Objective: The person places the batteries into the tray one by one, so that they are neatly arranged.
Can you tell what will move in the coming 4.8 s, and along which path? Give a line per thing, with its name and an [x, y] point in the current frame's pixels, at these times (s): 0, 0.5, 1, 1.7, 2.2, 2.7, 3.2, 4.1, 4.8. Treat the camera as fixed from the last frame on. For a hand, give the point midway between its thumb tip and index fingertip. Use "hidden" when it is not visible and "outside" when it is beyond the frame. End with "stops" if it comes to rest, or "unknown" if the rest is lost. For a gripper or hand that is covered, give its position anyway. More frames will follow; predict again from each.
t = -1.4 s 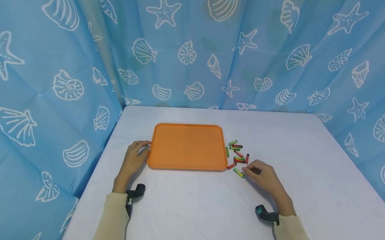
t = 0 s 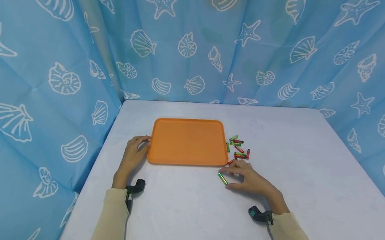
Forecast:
green battery: [223, 179] [224, 179] [224, 170] [207, 147] [201, 144] [183, 138] [169, 137] [162, 138] [157, 140]
right hand: [225, 178] [225, 178] [225, 170] [208, 147] [201, 144] [184, 138] [171, 137] [164, 137] [159, 141]

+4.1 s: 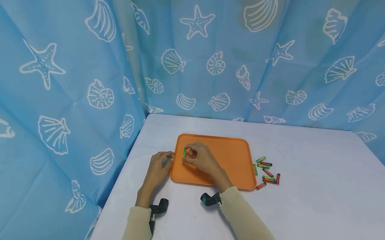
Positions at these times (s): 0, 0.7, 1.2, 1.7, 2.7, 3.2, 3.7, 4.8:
green battery: [185, 153] [179, 154] [177, 156] [182, 157] stops
green battery: [255, 170] [255, 170] [255, 170] [255, 170] [255, 170] [255, 170] [256, 170] [229, 161]
right hand: [187, 153] [182, 156] [180, 156] [190, 153] [241, 160] [257, 165] [256, 169] [231, 160]

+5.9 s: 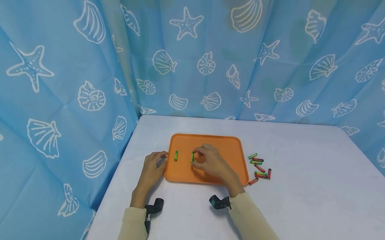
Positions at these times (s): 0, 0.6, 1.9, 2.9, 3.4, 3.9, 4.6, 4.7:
green battery: [192, 157] [186, 156] [179, 155] stops
right hand: [195, 158] [188, 157] [183, 156] [184, 154] [202, 152] [231, 152] [255, 154] [255, 155]

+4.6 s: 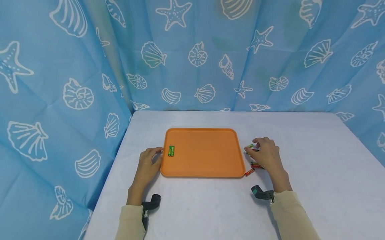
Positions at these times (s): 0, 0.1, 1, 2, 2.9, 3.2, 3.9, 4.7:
green battery: [250, 146] [249, 146] [236, 142] [206, 148] [179, 151] stops
right hand: [250, 145] [250, 146] [237, 143] [208, 149] [181, 150] [179, 150] [178, 150] [210, 145]

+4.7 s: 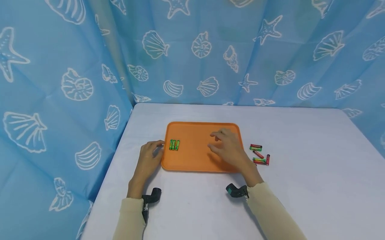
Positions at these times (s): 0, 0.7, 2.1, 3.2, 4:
green battery: [256, 149] [256, 149] [255, 147] [219, 147] [194, 146]
right hand: [212, 140] [257, 147] [254, 146] [220, 148] [196, 148]

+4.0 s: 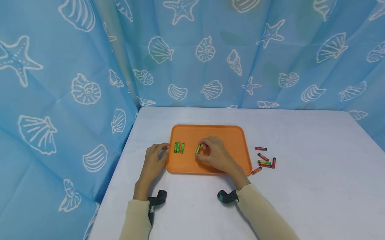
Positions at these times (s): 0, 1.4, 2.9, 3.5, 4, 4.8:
green battery: [198, 149] [185, 146] stops
right hand: [200, 150] [189, 147] [260, 155] [268, 161] stops

